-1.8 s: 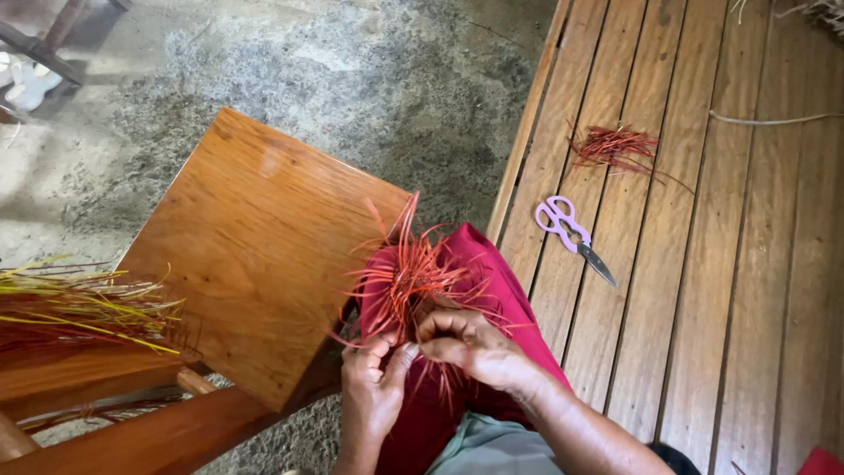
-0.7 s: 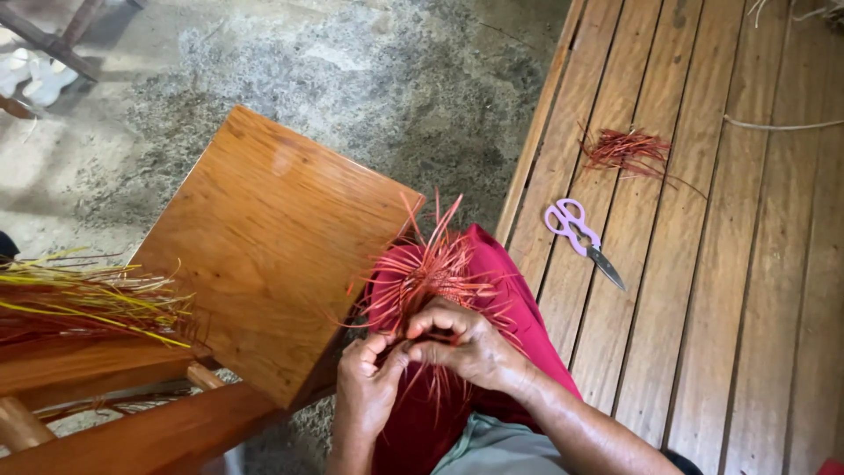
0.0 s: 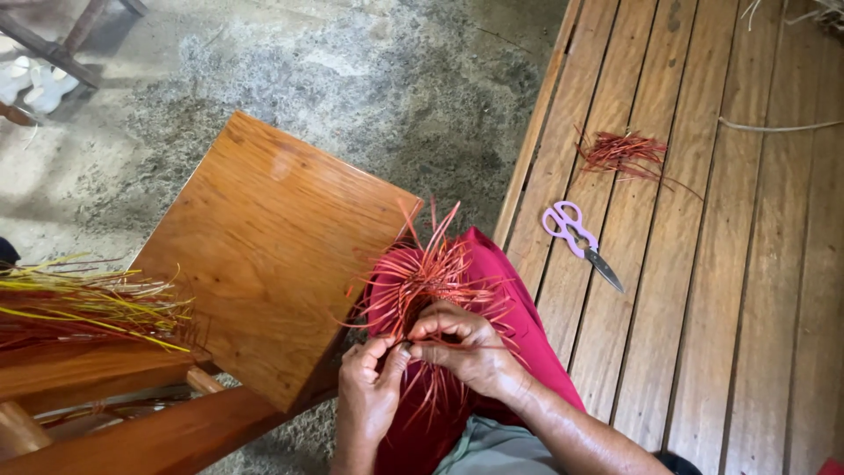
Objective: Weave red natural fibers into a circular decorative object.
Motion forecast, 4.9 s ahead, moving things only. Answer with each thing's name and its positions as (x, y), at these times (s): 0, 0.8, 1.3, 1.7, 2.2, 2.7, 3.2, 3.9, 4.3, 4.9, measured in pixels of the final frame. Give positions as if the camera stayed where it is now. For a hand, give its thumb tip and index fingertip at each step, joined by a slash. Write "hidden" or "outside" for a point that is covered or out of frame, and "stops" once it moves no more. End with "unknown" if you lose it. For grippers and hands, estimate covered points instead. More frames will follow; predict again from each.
red woven fiber piece with loose radiating strands: (430, 313) (430, 317) (439, 323) (439, 325) (442, 325) (448, 329) (445, 332) (445, 316) stops
left hand: (405, 353)/(395, 342) (403, 349)/(394, 345) (408, 354)/(401, 343) (403, 354)/(400, 347) (403, 362)/(404, 338) (414, 361)/(410, 354) (419, 358)/(400, 340) (414, 354)/(405, 339) (407, 343)/(402, 343) (408, 349)/(402, 335)
right hand: (416, 353)/(415, 342) (420, 344)/(420, 342) (427, 338)/(424, 336) (423, 340)/(418, 337) (427, 346)/(420, 343) (430, 357)/(421, 350) (426, 331)/(409, 329) (428, 348)/(419, 342) (429, 331)/(427, 323) (424, 344)/(413, 324)

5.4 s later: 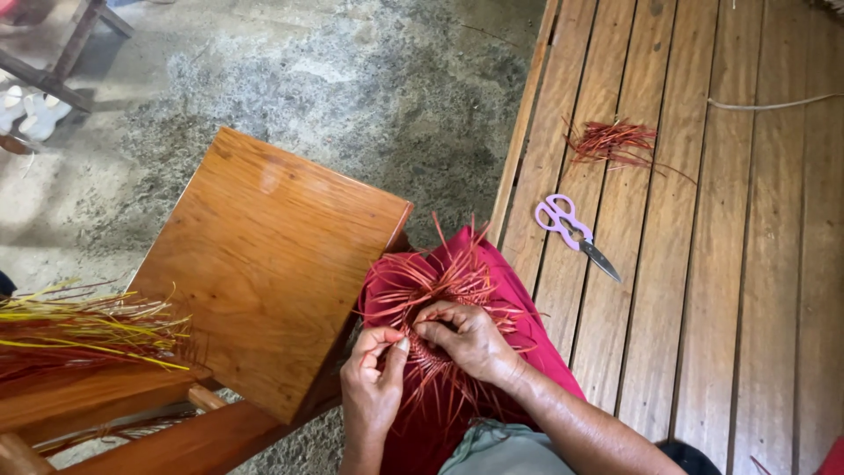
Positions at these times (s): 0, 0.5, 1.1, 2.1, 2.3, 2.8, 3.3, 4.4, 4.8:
left hand: (406, 348)/(400, 339) (410, 353)/(407, 342) (415, 363)/(405, 342) (410, 353)/(405, 348) (412, 355)/(403, 341) (423, 374)/(416, 364) (414, 366)/(405, 358) (404, 360)/(402, 353) (408, 357)/(403, 345)
right hand: (423, 331)/(417, 327) (428, 355)/(418, 347) (424, 355)/(397, 350) (435, 333)/(431, 330) (433, 348)/(424, 327) (436, 372)/(429, 327) (418, 359)/(415, 353) (419, 350)/(419, 344) (424, 360)/(415, 346)

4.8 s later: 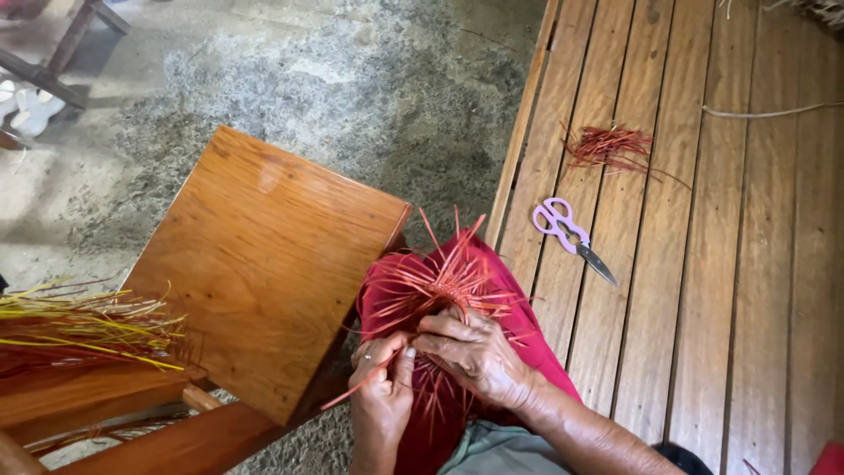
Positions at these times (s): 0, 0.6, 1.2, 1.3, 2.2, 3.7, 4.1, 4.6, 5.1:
left hand: (412, 353)/(406, 340) (415, 354)/(400, 335) (413, 354)/(403, 345) (410, 351)/(402, 341) (408, 350)/(402, 342) (410, 343)/(399, 338) (399, 338)/(392, 332) (407, 341)/(397, 335) (396, 339)/(389, 334)
right hand: (429, 356)/(420, 342) (423, 336)/(400, 335) (420, 349)/(416, 339) (422, 340)/(420, 335) (416, 341)/(415, 339) (417, 340)/(412, 327) (423, 329)/(419, 327) (427, 344)/(423, 311) (507, 322)/(509, 330)

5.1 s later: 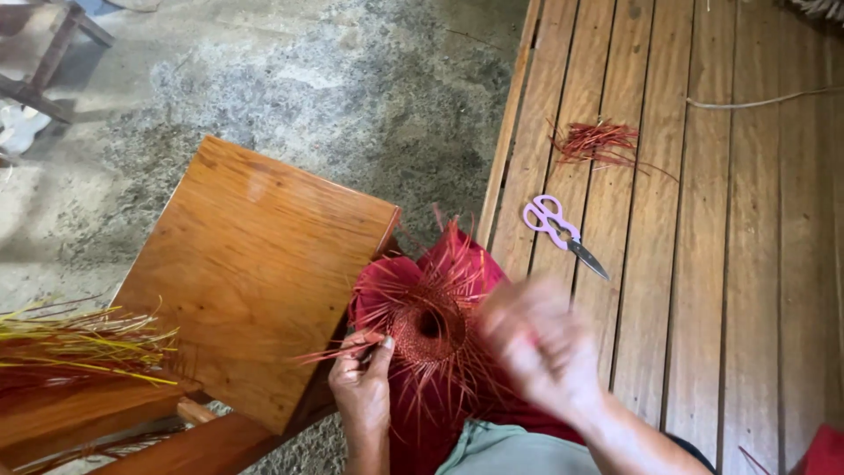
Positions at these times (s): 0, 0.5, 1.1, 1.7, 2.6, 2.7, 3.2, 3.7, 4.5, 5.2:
left hand: (389, 346)/(382, 341) (405, 357)/(398, 351) (397, 351)/(389, 344) (398, 353)/(395, 344) (392, 349)/(393, 339) (389, 348)/(392, 340) (390, 350)/(392, 340) (393, 348)/(384, 348) (386, 337)/(384, 331) (395, 356)/(381, 354)
right hand: (493, 325)/(495, 333) (415, 357)/(401, 317) (418, 353)/(404, 336) (414, 345)/(407, 339) (411, 348)/(400, 339) (411, 338)/(405, 334) (400, 323)/(387, 315) (390, 336)/(377, 318) (411, 321)/(413, 319) (403, 344)/(404, 340)

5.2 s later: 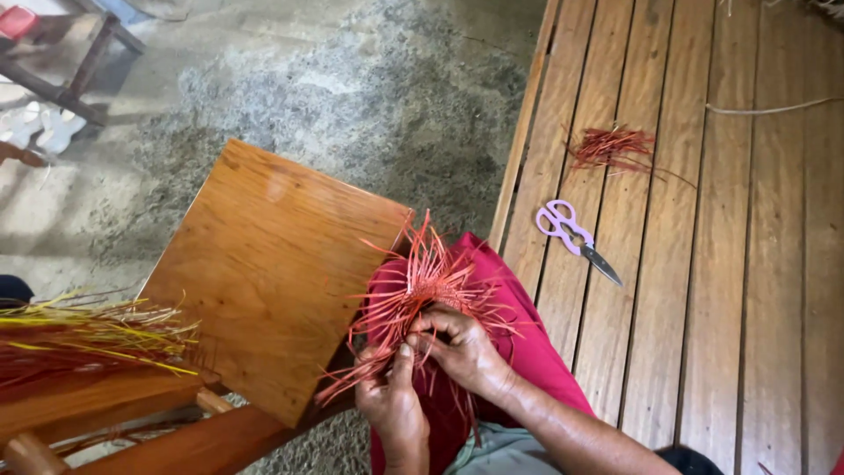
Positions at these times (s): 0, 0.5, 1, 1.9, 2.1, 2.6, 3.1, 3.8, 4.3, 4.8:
red woven fiber piece with loose radiating strands: (427, 317) (426, 327) (423, 322) (419, 321) (417, 325) (417, 331) stops
left hand: (405, 354)/(392, 352) (225, 434)/(286, 400) (403, 367)/(393, 345) (399, 373)/(385, 356) (394, 369)/(388, 363) (390, 371)/(372, 354) (399, 362)/(392, 352) (401, 371)/(391, 345) (394, 358)/(388, 353) (385, 347)/(382, 345)
right hand: (414, 341)/(415, 337) (412, 344)/(413, 343) (415, 350)/(410, 343) (401, 361)/(399, 357) (409, 353)/(401, 350) (408, 354)/(401, 351) (421, 359)/(408, 356) (392, 362)/(381, 359) (407, 347)/(401, 345) (409, 344)/(403, 339)

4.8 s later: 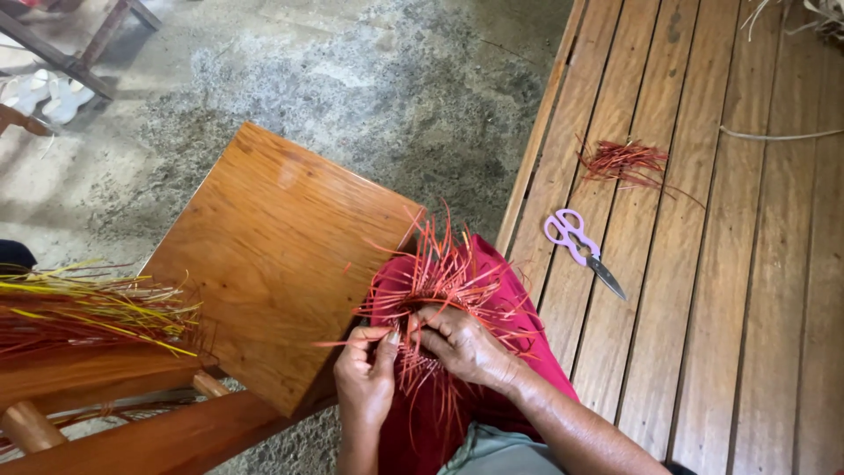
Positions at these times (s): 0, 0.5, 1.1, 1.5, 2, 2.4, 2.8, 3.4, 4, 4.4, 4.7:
left hand: (395, 340)/(391, 337) (404, 342)/(400, 338) (399, 338)/(395, 331) (403, 348)/(397, 333) (409, 347)/(401, 333) (403, 350)/(404, 335) (410, 349)/(409, 337) (404, 347)/(403, 336) (398, 344)/(405, 335) (411, 349)/(401, 328) (411, 349)/(407, 343)

